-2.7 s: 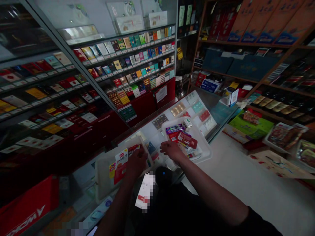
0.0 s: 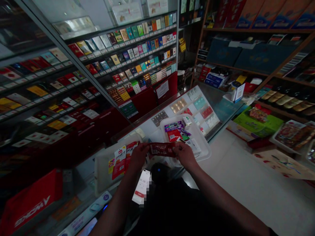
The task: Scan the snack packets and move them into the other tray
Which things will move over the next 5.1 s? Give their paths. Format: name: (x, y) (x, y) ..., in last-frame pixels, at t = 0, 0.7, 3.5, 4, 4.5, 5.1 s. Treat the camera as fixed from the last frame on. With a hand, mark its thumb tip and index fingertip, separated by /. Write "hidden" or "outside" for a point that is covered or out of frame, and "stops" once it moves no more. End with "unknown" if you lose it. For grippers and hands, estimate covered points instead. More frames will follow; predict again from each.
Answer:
long dark red snack packet: (162, 149) (128, 164) (125, 152) stops
small yellow and black snack packet: hidden hidden (178, 142) (163, 151) (161, 152) (144, 151)
left hand: (149, 147)/(150, 147) (111, 166)/(113, 165) (178, 144)/(178, 144) (161, 151)/(163, 152) unknown
right hand: (174, 148)/(173, 149) (131, 160)/(131, 156) (181, 143)/(180, 143) (167, 149)/(166, 150) (165, 153)/(164, 154) (148, 152)/(147, 152)

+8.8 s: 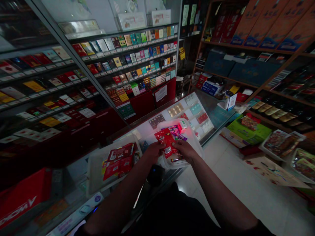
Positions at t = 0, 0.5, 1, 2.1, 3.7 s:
square red snack packet: (166, 142) (159, 144) (159, 148) (152, 146) (131, 156)
right hand: (172, 144)/(172, 145) (163, 152)/(163, 151) (163, 156)/(164, 157) (154, 155)/(153, 152) (134, 159)/(136, 156)

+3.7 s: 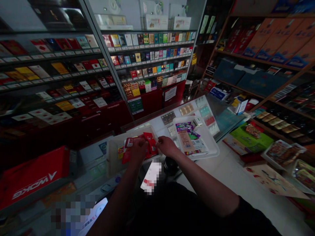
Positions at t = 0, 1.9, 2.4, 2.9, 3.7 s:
beige snack packet: (186, 141) (191, 138) (199, 132) (192, 128) (183, 132)
right hand: (157, 144)/(158, 143) (192, 137)/(191, 139) (199, 134)/(199, 135) (194, 132)/(193, 135) (187, 139)/(186, 142)

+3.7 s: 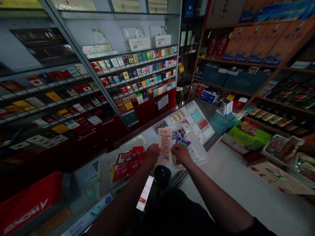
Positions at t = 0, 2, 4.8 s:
beige snack packet: (165, 145) (125, 162) (127, 154)
white snack packet with black lettering: (180, 156) (180, 156) (164, 153)
left hand: (161, 149)/(162, 147) (119, 166)/(119, 163) (158, 150)/(160, 149)
right hand: (173, 150)/(172, 153) (133, 166)/(132, 168) (173, 150)/(173, 154)

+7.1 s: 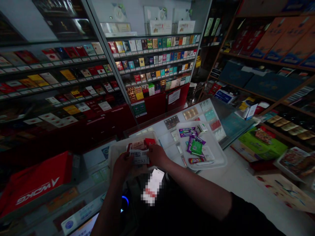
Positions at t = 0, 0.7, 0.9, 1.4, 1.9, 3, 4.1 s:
green and white snack packet: (196, 147) (196, 147) (196, 147) (197, 146) (196, 146) (186, 140) (181, 146)
left hand: (132, 155)/(131, 153) (159, 145)/(158, 143) (176, 144)/(176, 141) (196, 145)/(197, 146) (201, 144)/(197, 146) (185, 143)/(184, 143) (178, 149)/(178, 150)
right hand: (149, 153)/(146, 153) (176, 145)/(174, 145) (186, 145)/(184, 144) (204, 147)/(202, 147) (204, 148)/(202, 148) (194, 148)/(194, 149) (189, 154)/(188, 155)

